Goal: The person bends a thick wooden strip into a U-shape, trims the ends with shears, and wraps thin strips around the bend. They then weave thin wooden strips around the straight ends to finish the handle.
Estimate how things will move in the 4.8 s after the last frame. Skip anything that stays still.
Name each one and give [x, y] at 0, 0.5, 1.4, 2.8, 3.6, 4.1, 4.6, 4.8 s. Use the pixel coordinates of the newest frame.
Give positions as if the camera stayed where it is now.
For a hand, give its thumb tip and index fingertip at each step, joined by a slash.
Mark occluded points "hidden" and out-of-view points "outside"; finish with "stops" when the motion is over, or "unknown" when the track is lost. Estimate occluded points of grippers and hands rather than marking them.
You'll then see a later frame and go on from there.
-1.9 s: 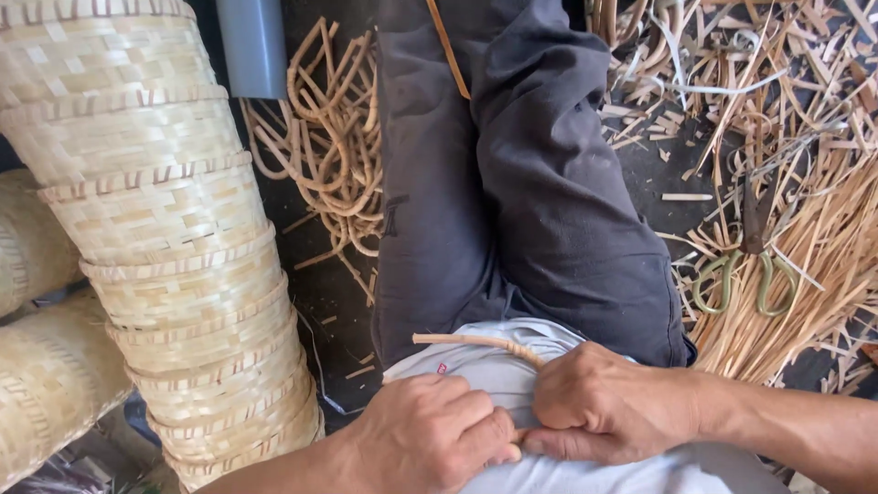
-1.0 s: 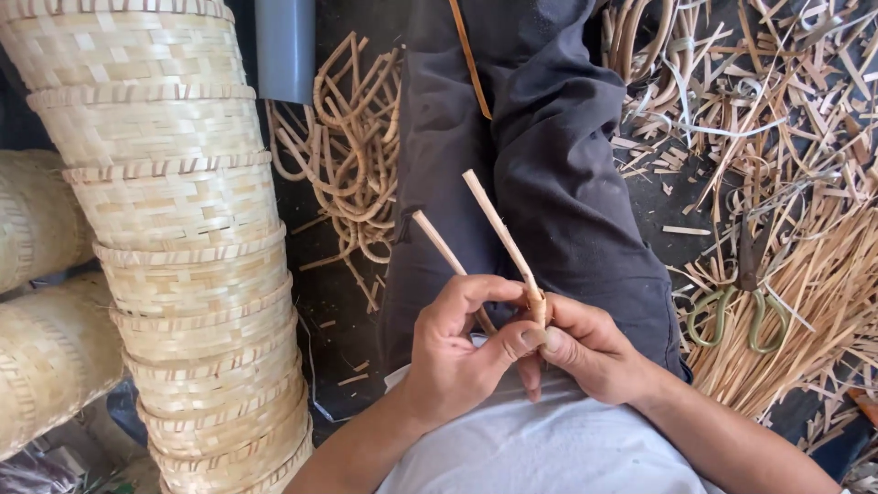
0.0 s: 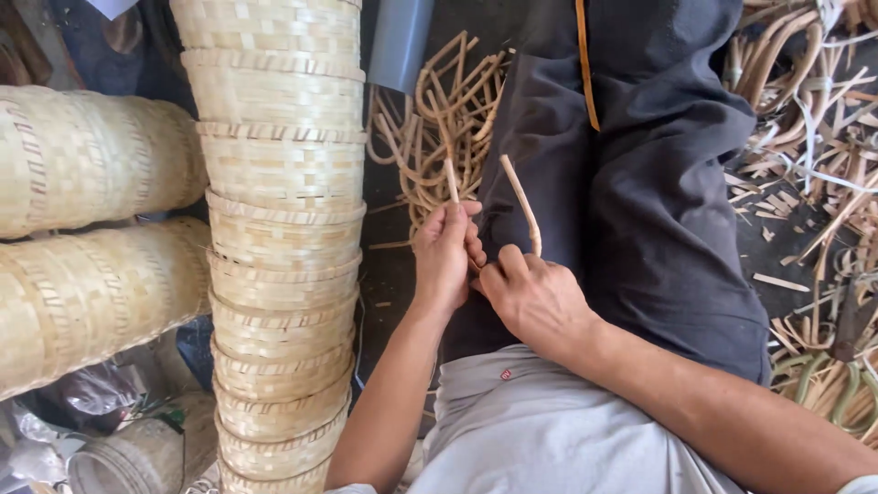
U-shaped wooden handle: [521, 268] [526, 254] [500, 267] [661, 271] [696, 232] [676, 235] [679, 221] [619, 228]
green-handled shears: [840, 351] [840, 351] [840, 351] [865, 362] [767, 356] [680, 324] [673, 322] [775, 321]
left hand: [456, 201]/[475, 209] [472, 173]/[488, 210] [472, 245]/[485, 237] [576, 247]/[586, 220] [609, 261]/[605, 238] [598, 279]/[586, 260] [603, 269]/[596, 254] [541, 240]/[546, 223]
right hand: [485, 285]/[498, 278] [497, 278]/[505, 277] [486, 277]/[514, 279] [803, 384]/[862, 402] [720, 406]/[806, 358] [658, 393]/[739, 312] [654, 359]/[711, 339] [731, 334]/[789, 324]

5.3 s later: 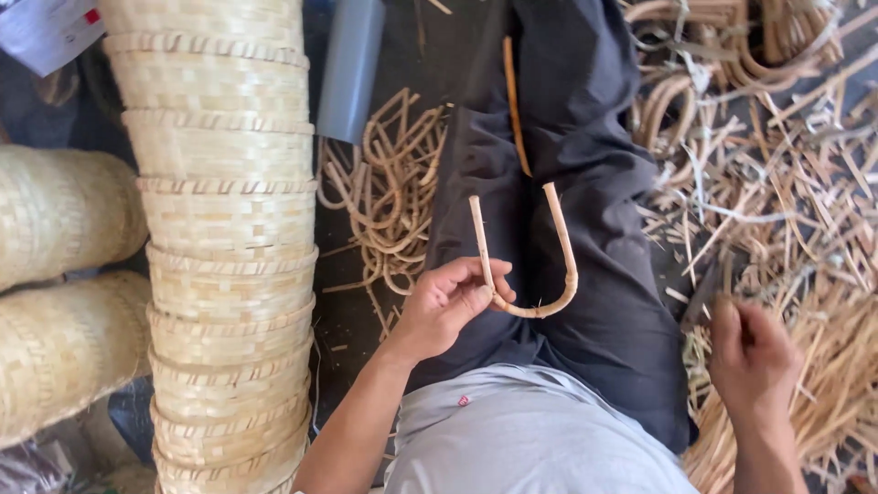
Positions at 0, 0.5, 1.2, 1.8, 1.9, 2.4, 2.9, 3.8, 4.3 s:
U-shaped wooden handle: [542, 312] [517, 367] hidden hidden hidden hidden hidden hidden hidden
green-handled shears: [707, 299] [683, 346] stops
long thin yellow wooden strip: hidden hidden hidden outside outside outside outside [507, 320] [470, 292]
left hand: [490, 291]/[506, 270] [491, 296]/[505, 312] [427, 165]/[444, 166] [521, 194]/[538, 206] [528, 199]/[545, 214] [623, 275]/[625, 298] [618, 355]/[616, 340] [393, 141]/[393, 108] [283, 239]/[299, 203]
right hand: [720, 310]/[714, 311] [530, 329]/[539, 315] [787, 328]/[807, 327] outside outside [822, 403]/[812, 404] [720, 389]/[767, 377] [825, 267]/[794, 270] [724, 236]/[718, 215]

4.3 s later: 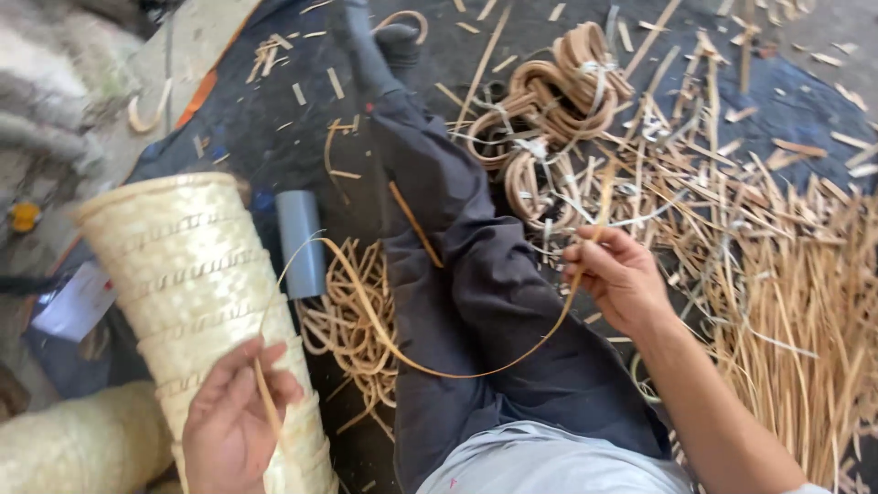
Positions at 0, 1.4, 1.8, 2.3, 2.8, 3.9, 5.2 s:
long thin yellow wooden strip: [412, 362] hidden [716, 66] [697, 72] [683, 92] [662, 103] [569, 307]
U-shaped wooden handle: hidden hidden hidden [542, 228] [539, 212] [521, 243] [434, 372]
tied bundle of bent wooden rods: [539, 189] [539, 189] [510, 197] [518, 203] [512, 198] [503, 213] [512, 207]
left hand: [249, 373]/[258, 341] [425, 341]/[424, 332] [444, 361]/[439, 357] [501, 253]/[498, 249] [533, 218]/[526, 217] [510, 217]/[496, 220] [467, 399]/[461, 372]
right hand: [586, 247]/[576, 235] [772, 120]/[765, 131] [487, 226]/[512, 207] [542, 215]/[543, 211] [546, 227]/[539, 227] [536, 272]/[542, 261] [522, 355]/[549, 357]

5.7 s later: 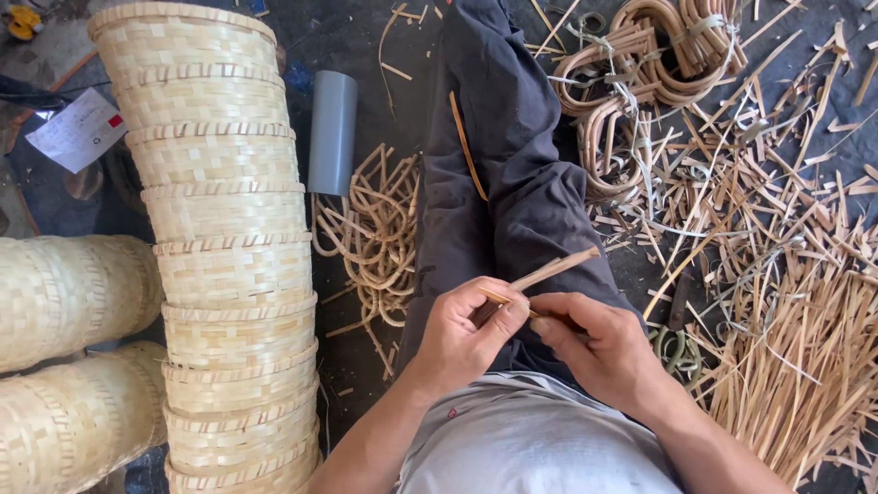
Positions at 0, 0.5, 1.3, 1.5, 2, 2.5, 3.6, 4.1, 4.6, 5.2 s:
long thin yellow wooden strip: [665, 288] [721, 270] [737, 291] [739, 281] [744, 286] [739, 233] [667, 308] [678, 289] [695, 307] [660, 300]
U-shaped wooden handle: [497, 296] [495, 302] [490, 288] [495, 287] [507, 286] [501, 289] [497, 280] [501, 272] [509, 282] [526, 299]
left hand: [519, 308]/[521, 307] [520, 305]/[517, 286] [509, 295]/[498, 263] [517, 300]/[510, 271] [519, 297]/[522, 275] [513, 296]/[510, 281] [501, 284]/[501, 275] [501, 275]/[500, 268] [520, 288]/[520, 276] [536, 303]/[530, 293]
right hand: [538, 332]/[537, 305] [619, 284]/[622, 275] [588, 288]/[573, 268] [581, 287]/[567, 269] [580, 289]/[564, 271] [621, 277]/[612, 259] [547, 384]/[536, 362] [557, 327]/[524, 295] [539, 310]/[533, 296] [524, 291]/[533, 304]

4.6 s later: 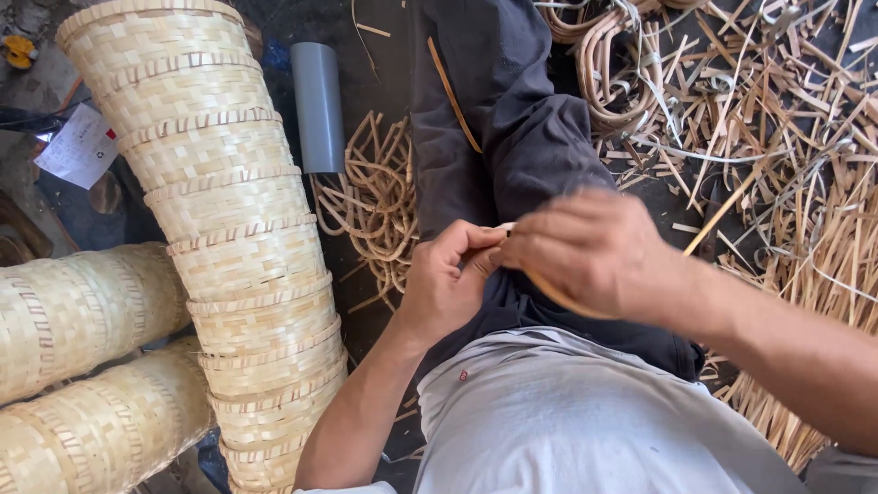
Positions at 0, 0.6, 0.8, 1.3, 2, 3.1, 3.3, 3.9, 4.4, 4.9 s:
long thin yellow wooden strip: [693, 244] [661, 241] [681, 223] [624, 244] [645, 341] [648, 295] [648, 284] [668, 268] [655, 334] [663, 331]
U-shaped wooden handle: [491, 242] [516, 256] [499, 245] [506, 239] [508, 258] [530, 261] [536, 265] [511, 241] [513, 252] [527, 267]
left hand: [505, 246]/[504, 233] [524, 260]/[516, 250] [498, 250]/[495, 243] [503, 240]/[503, 234] [519, 275]/[517, 267] [529, 268]/[533, 254] [533, 268]/[541, 247] [504, 247]/[512, 236] [522, 273]/[521, 266] [528, 272]/[526, 265]
right hand: [523, 267]/[514, 253] [515, 248]/[528, 261] [612, 181]/[622, 185] [530, 338]/[534, 324] [536, 266]/[528, 250] [524, 238]/[537, 260] [518, 247]/[532, 265] [723, 206]/[714, 187] [532, 278]/[527, 254] [536, 274]/[538, 255]

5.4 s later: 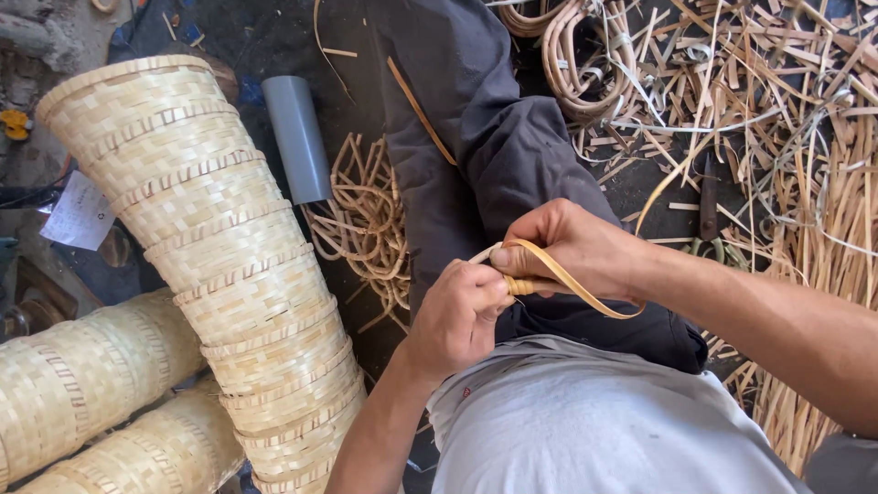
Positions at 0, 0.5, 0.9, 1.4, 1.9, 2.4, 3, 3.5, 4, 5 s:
long thin yellow wooden strip: [637, 310] [665, 256] [679, 254] [710, 258] [717, 246] [727, 252] [658, 284] [660, 225] [658, 213] [650, 281]
U-shaped wooden handle: [508, 284] [498, 279] [501, 264] [507, 283] [515, 286] [521, 287] [499, 245] [507, 255] [501, 255] [526, 282]
left hand: [512, 295]/[500, 287] [493, 284]/[488, 272] [493, 271]/[498, 268] [518, 300]/[507, 293] [508, 293]/[502, 279] [516, 291]/[516, 280] [484, 251]/[493, 246] [496, 259]/[503, 251] [494, 261]/[501, 253] [513, 292]/[509, 273]
right hand: [495, 256]/[512, 285] [560, 236]/[576, 247] [579, 302]/[557, 279] [522, 294]/[517, 277] [497, 264]/[520, 286] [507, 259]/[523, 280] [653, 228]/[671, 223] [537, 261]/[518, 236] [523, 263]/[519, 240] [514, 254]/[522, 265]

